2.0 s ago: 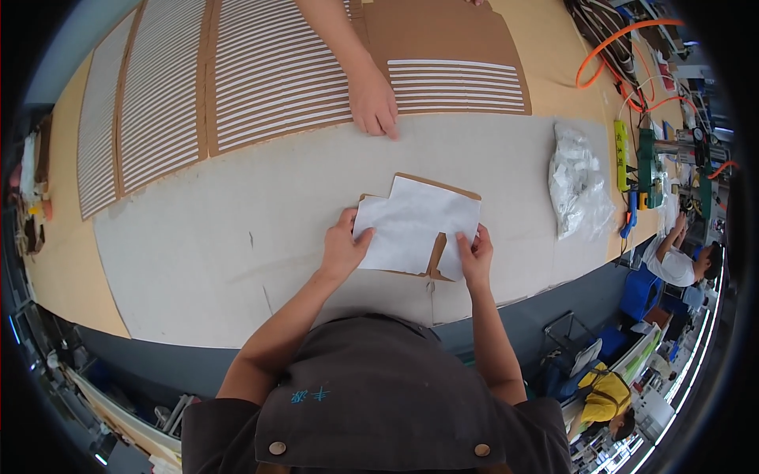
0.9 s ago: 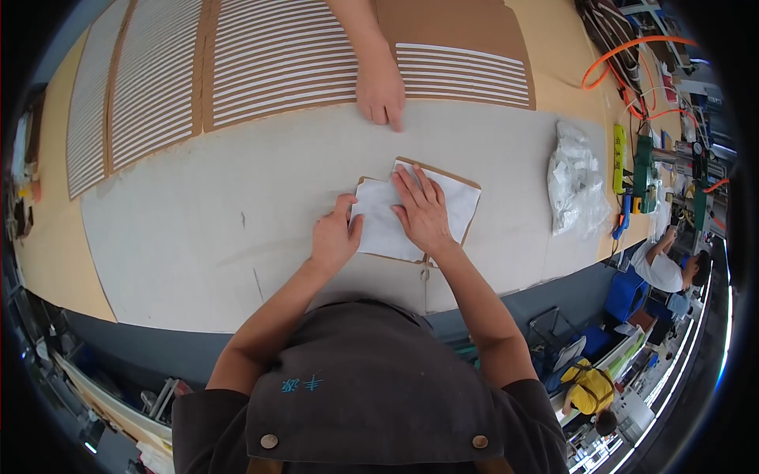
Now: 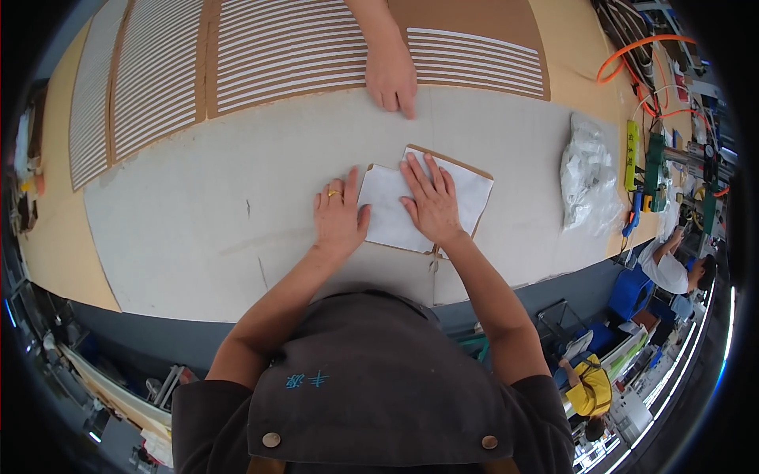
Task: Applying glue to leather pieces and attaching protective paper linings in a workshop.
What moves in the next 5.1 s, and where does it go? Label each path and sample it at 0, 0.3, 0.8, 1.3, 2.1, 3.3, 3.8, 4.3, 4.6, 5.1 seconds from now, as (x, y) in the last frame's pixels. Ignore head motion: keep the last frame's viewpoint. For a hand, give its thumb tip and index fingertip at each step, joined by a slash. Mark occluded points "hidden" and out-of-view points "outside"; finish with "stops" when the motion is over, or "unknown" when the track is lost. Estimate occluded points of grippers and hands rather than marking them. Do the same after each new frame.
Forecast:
brown leather piece with white paper lining: (423, 203) (424, 204) (424, 203) (421, 202) (414, 197) (415, 198) (410, 200) (410, 196) (421, 197) (405, 193)
left hand: (361, 206)/(356, 168) (361, 225)/(367, 192) (386, 234)/(392, 197) (414, 239)/(433, 206) (449, 216)/(470, 190) (412, 208)/(416, 168) (403, 209)/(400, 166) (406, 205)/(408, 162) (425, 221)/(446, 189) (445, 206)/(467, 181)
right hand: (403, 199)/(404, 163) (404, 199)/(406, 163) (403, 199)/(406, 165) (442, 262)/(455, 230) (417, 268)/(432, 236) (440, 246)/(463, 214) (444, 212)/(469, 185) (473, 234)/(507, 213) (418, 283)/(443, 254) unknown

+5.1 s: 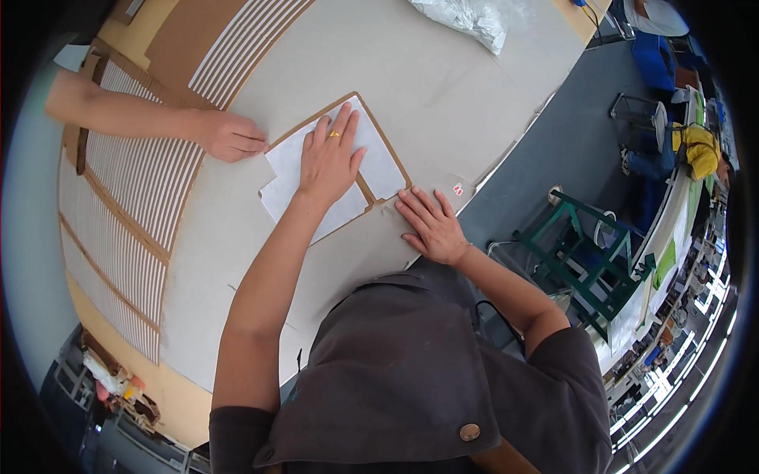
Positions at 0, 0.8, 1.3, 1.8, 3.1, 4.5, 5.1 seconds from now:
brown leather piece with white paper lining: (336, 167) (332, 165) (332, 166) (336, 165) (201, 29) stops
left hand: (359, 151)/(352, 116) (363, 198)/(340, 145) (372, 186)/(357, 135) (374, 183)/(357, 134) (277, 264)/(242, 258) (263, 216)/(243, 200) (264, 217)/(243, 200)

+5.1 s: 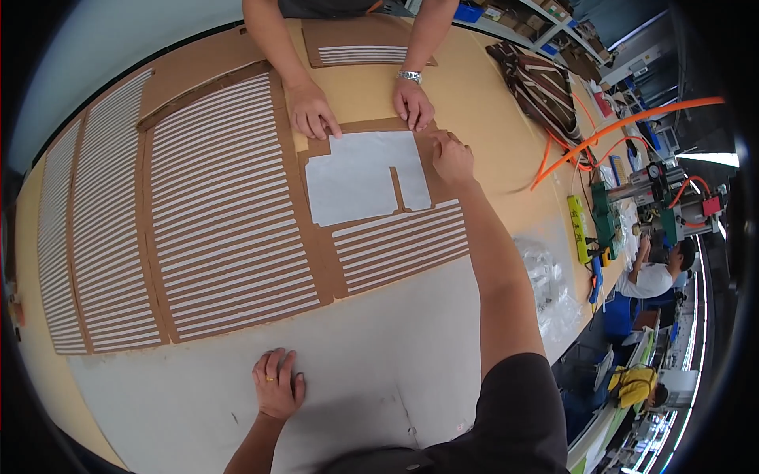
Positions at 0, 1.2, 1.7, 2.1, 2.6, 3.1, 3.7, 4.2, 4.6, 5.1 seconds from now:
right hand: (436, 146)/(431, 138) (436, 349)/(436, 330) (437, 349)/(437, 330) (438, 348)/(439, 330) (364, 242)/(363, 239) (343, 216)/(343, 210) (349, 213)/(344, 209) (350, 214)/(338, 208) stops

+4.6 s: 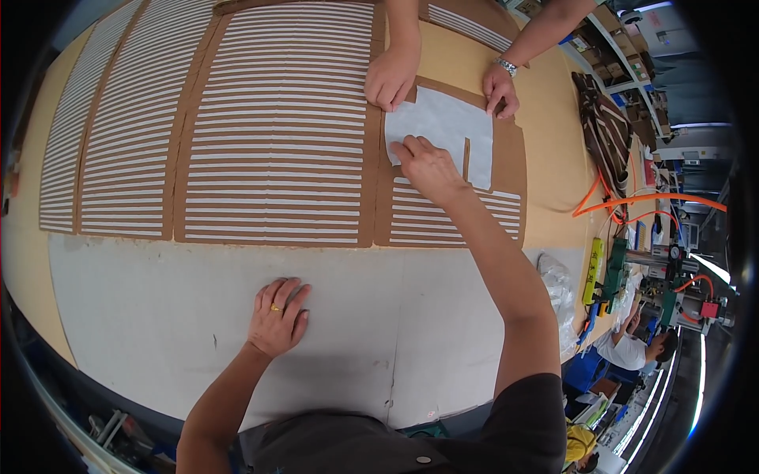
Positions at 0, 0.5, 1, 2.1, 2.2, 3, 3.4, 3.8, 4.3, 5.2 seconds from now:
right hand: (410, 164)/(403, 153) (407, 163)/(403, 155) (392, 308)/(392, 281) (417, 332)/(426, 306) stops

